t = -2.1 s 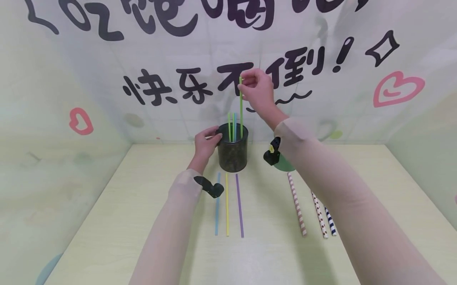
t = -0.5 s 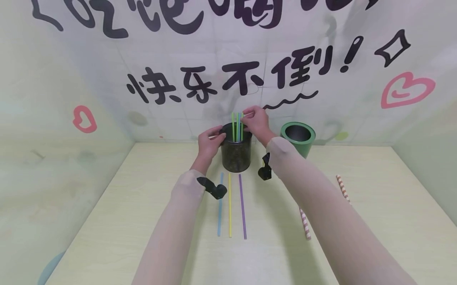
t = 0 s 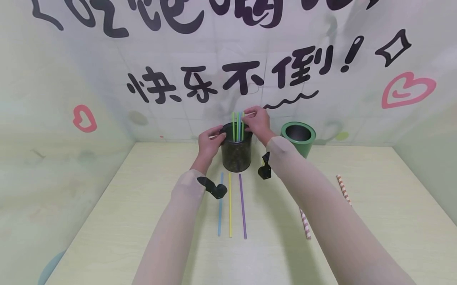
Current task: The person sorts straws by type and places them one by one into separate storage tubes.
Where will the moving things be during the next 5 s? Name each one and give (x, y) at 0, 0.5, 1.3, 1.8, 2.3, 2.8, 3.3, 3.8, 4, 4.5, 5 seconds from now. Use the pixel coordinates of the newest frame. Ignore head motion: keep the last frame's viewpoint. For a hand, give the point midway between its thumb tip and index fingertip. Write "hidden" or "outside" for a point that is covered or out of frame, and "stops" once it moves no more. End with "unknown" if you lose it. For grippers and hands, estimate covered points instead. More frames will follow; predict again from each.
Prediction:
purple plastic straw: (243, 206) (243, 206) (243, 206) (243, 206) (243, 206) (243, 206) (243, 206) (242, 206) (243, 205) (246, 203) (247, 196)
right hand: (237, 116) (241, 115) (240, 149) (236, 168) (236, 175) (233, 178) (234, 179) (234, 179) (235, 178) (236, 174) (237, 165)

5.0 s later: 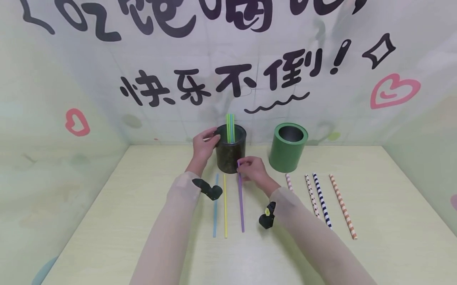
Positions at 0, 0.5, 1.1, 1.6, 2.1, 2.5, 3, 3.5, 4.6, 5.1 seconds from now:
purple plastic straw: (241, 196) (238, 186) (242, 163) (244, 121) (242, 104) (243, 114) (238, 126) (237, 128) stops
right hand: (231, 166) (225, 156) (232, 134) (238, 92) (239, 75) (237, 92) (231, 112) (230, 118) (234, 118) (231, 142)

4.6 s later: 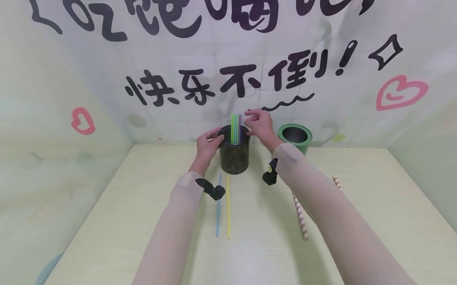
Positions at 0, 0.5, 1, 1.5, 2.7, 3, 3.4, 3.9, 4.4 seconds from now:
yellow plastic straw: (228, 206) (228, 206) (228, 206) (228, 206) (229, 206) (229, 206) (228, 206) (231, 205) (232, 195)
right hand: (238, 118) (235, 142) (229, 161) (224, 174) (220, 179) (221, 179) (223, 179) (224, 177) (224, 164)

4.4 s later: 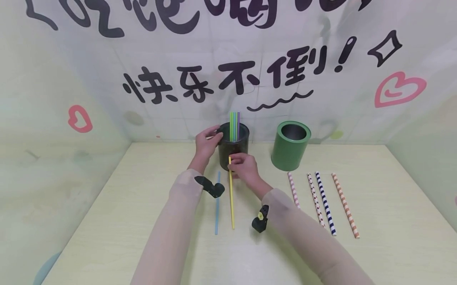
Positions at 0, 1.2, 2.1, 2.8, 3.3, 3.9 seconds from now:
yellow plastic straw: (231, 193) (243, 140) (245, 100) (246, 116) (243, 124) (241, 126)
right hand: (223, 162) (235, 109) (239, 72) (239, 100) (237, 114) (235, 116)

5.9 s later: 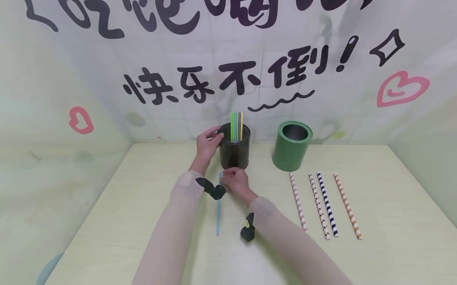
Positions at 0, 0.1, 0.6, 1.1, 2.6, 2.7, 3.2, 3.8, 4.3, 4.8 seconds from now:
blue plastic straw: (218, 204) (218, 204) (219, 204) (220, 205) (228, 195) (228, 193) (234, 180) (242, 140) (246, 104) (246, 109)
right hand: (216, 175) (216, 176) (214, 175) (213, 177) (221, 164) (221, 161) (226, 146) (235, 108) (243, 76) (240, 85)

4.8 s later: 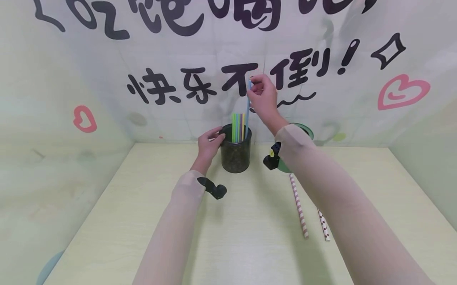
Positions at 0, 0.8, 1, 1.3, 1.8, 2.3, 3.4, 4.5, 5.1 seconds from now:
blue plastic straw: (248, 110) (246, 124) (244, 126) stops
left hand: (216, 130) (217, 130) (216, 130) (216, 130) (217, 130) (220, 120) (280, 128) stops
right hand: (243, 86) (239, 114) (238, 117) (237, 118) (239, 117) (266, 118) (333, 153) (332, 176) (330, 178)

